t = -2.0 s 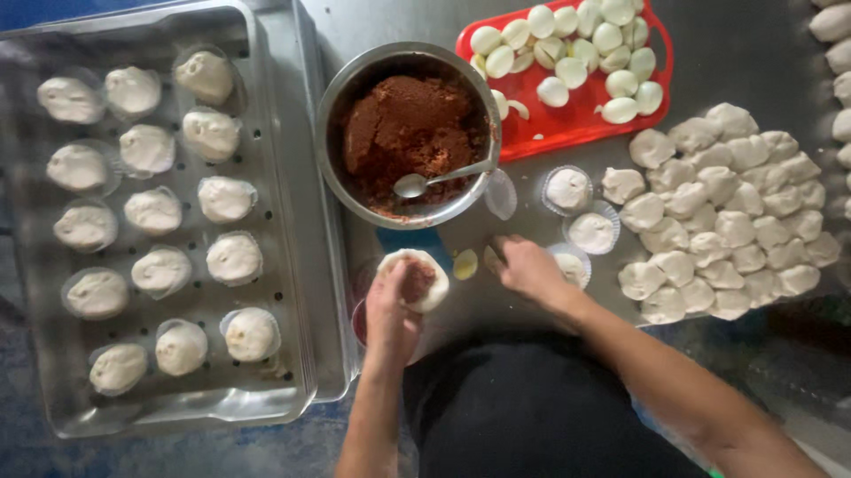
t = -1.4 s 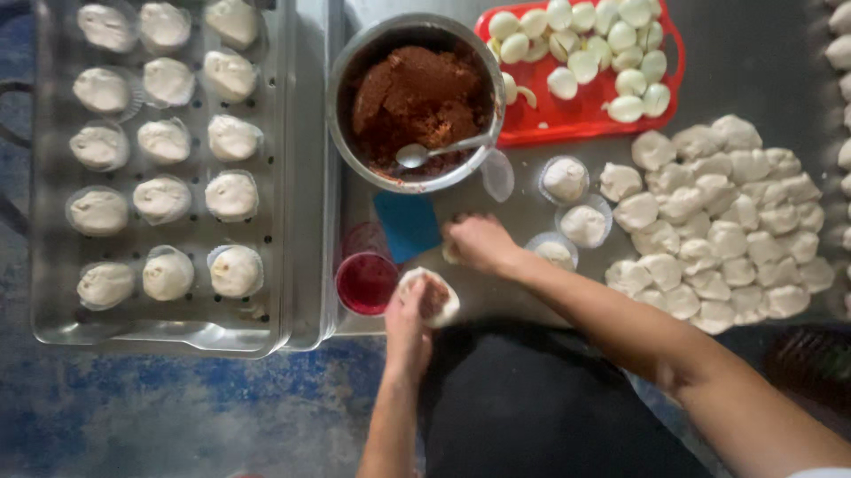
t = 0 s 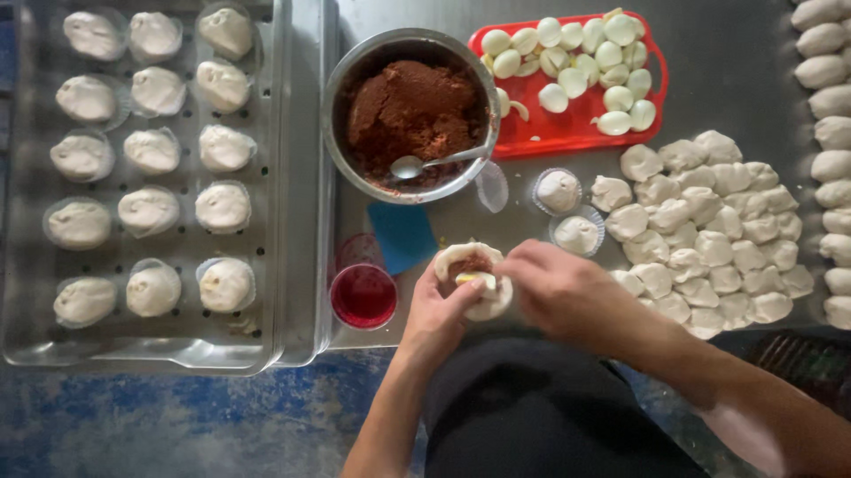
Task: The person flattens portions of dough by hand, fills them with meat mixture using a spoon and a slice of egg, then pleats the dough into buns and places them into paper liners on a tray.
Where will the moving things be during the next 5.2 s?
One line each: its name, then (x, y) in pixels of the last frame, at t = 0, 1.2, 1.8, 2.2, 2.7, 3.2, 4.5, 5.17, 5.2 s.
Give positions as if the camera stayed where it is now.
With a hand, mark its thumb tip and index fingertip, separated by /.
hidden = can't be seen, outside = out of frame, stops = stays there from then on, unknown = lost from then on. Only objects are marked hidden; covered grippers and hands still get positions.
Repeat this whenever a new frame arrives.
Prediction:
white dough bun: (473, 280) (504, 290) (514, 297) (508, 278) (502, 261) (519, 264) (501, 267) (542, 255) (545, 248)
boiled egg slice: (475, 280) (504, 292) hidden hidden hidden hidden hidden hidden hidden
left hand: (482, 281)/(481, 252) (513, 295)/(517, 257) (515, 301)/(534, 279) (498, 279)/(500, 251) (499, 286)/(493, 233) (496, 266)/(484, 213) (479, 256)/(506, 239) (507, 223)/(513, 209) (511, 214)/(510, 199)
right hand: (510, 290)/(495, 266) (544, 290)/(538, 251) (535, 305)/(533, 290) (541, 289)/(540, 278) (530, 287)/(527, 263) (523, 279)/(521, 259) (527, 276)/(533, 265) (540, 269)/(546, 232) (544, 263)/(553, 229)

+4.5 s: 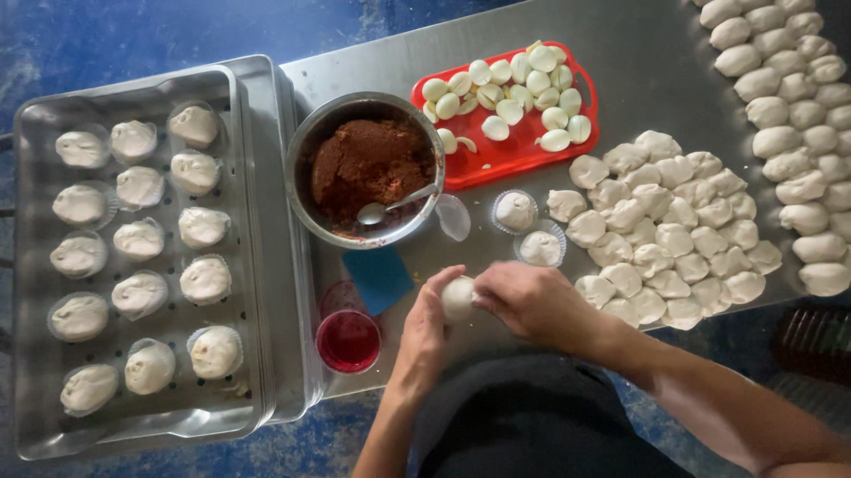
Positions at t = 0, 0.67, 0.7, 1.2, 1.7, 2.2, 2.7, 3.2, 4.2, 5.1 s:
metal spoon: (402, 202) (402, 202) (402, 202) (402, 202) (402, 202) (402, 202) (402, 202) (402, 202) (402, 202) (341, 210)
white dough bun: (460, 297) (508, 278) (511, 271) (470, 220) (457, 234) (664, 59) (635, 106) stops
white dough bun: (588, 171) (588, 171) (588, 171) (588, 171) (588, 171) (588, 171) (607, 143) (503, 268) (386, 397) (295, 257)
white paper liner: (452, 216) (452, 216) (452, 216) (452, 216) (463, 218) (665, 54) (635, 108) stops
left hand: (427, 291)/(459, 271) (464, 255)/(472, 240) (466, 246)/(468, 232) (435, 219)/(464, 242) (414, 220)/(451, 209) (415, 236)/(430, 220) (417, 252)/(439, 246) (438, 216)/(496, 185) (398, 403)/(413, 349) (332, 258)/(350, 250)
right hand: (479, 302)/(482, 291) (502, 293)/(503, 257) (507, 287)/(510, 253) (473, 227)/(474, 204) (459, 243)/(452, 219) (641, 84)/(675, 51) (578, 169)/(586, 163) (470, 257)/(464, 245) (432, 373)/(426, 355) (349, 217)/(357, 212)

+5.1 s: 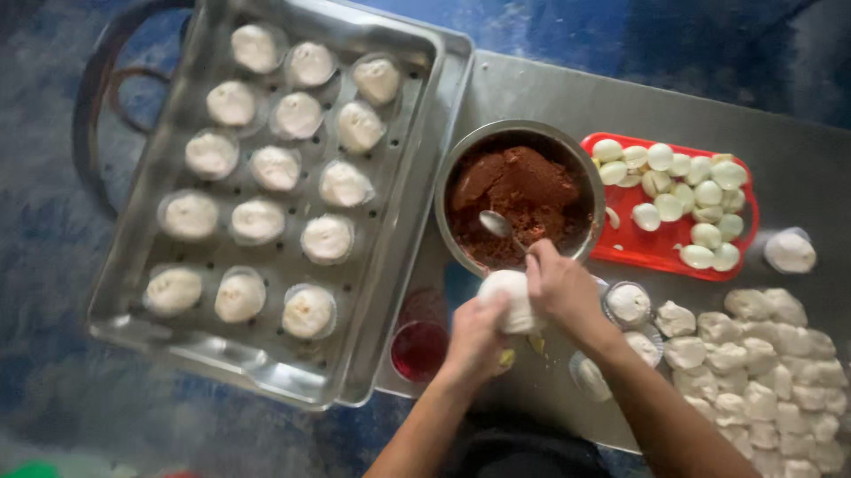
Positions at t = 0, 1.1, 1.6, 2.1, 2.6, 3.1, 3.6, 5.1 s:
metal spoon: (513, 239) (552, 266) (578, 283) (556, 269) (539, 277) (540, 288) (535, 296) (576, 275)
white dough bun: (508, 300) (507, 300) (515, 267) (472, 284) (473, 290) (483, 293) (525, 270) (526, 327)
boiled egg slice: (505, 358) (505, 358) (505, 358) (505, 358) (505, 358) (505, 358) (505, 358) (531, 399)
left hand: (508, 297)/(521, 294) (489, 285)/(502, 275) (497, 252)/(506, 245) (461, 284)/(463, 273) (469, 290)/(472, 279) (478, 293)/(481, 281) (494, 264)/(520, 266) (515, 325)/(515, 312)
right hand: (532, 258)/(537, 254) (577, 275)/(559, 262) (609, 316)/(606, 289) (574, 296)/(566, 281) (565, 287)/(553, 279) (566, 301)/(555, 290) (572, 337)/(559, 304) (537, 397)/(552, 385)

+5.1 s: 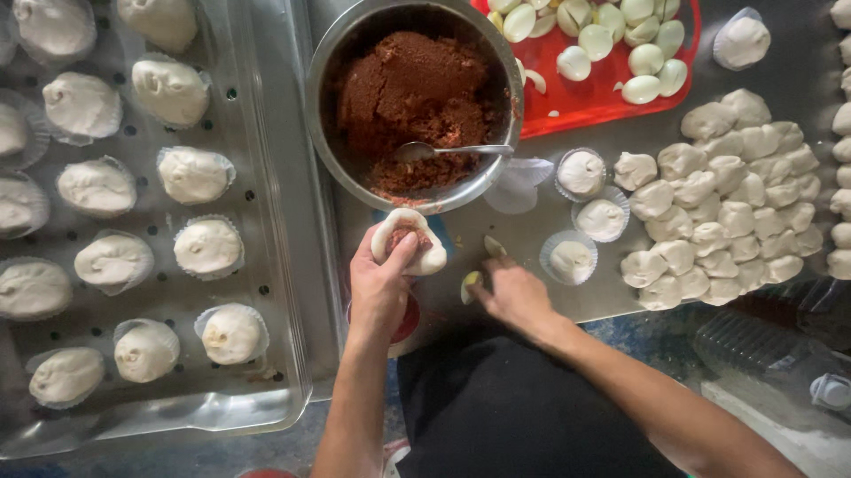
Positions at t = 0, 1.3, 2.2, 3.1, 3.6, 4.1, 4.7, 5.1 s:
white dough bun: (408, 242) (431, 254) (473, 266) (483, 256) (471, 237) (473, 236) (470, 287) (488, 286)
boiled egg slice: (471, 285) (429, 251) (463, 264) hidden hidden hidden hidden hidden
left hand: (409, 236)/(407, 218) (434, 252)/(436, 224) (473, 271)/(479, 234) (477, 280)/(470, 210) (462, 242)/(459, 210) (441, 270)/(455, 224) (456, 330)/(475, 246) (468, 277)/(507, 254)
right hand: (472, 284)/(484, 265) (503, 263)/(493, 236) (508, 271)/(509, 245) (495, 277)/(487, 256) (482, 261)/(481, 237) (483, 264)/(483, 239) (505, 292)/(501, 265) (514, 296)/(510, 273)

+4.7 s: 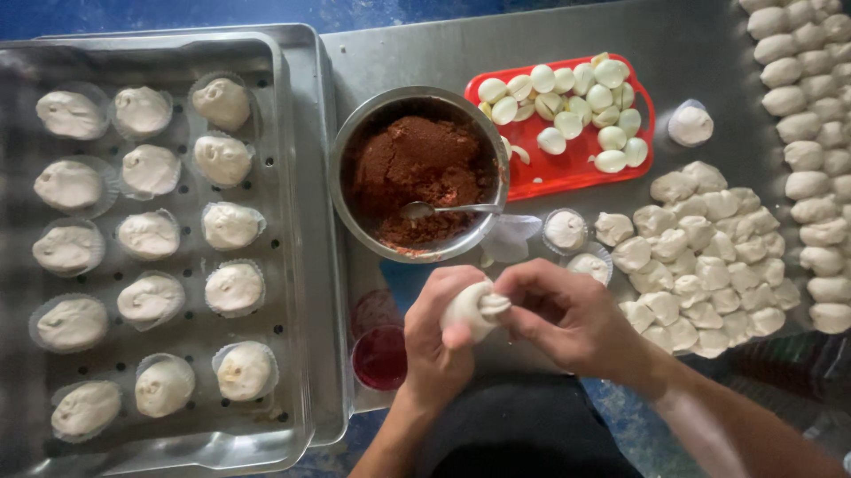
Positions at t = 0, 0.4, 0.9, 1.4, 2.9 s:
white dough bun: (473, 311) (489, 314) (491, 289) (496, 326) (625, 257)
white paper liner: (505, 246) (505, 246) (505, 246) (505, 246) (626, 259)
left hand: (461, 335)/(476, 277) (471, 300)/(504, 288) (455, 277)/(494, 268) (477, 301)/(500, 302) (594, 242)/(608, 233)
right hand: (504, 319)/(499, 295) (512, 324)/(508, 303) (510, 300)/(510, 287) (509, 333)/(511, 323) (628, 269)/(649, 233)

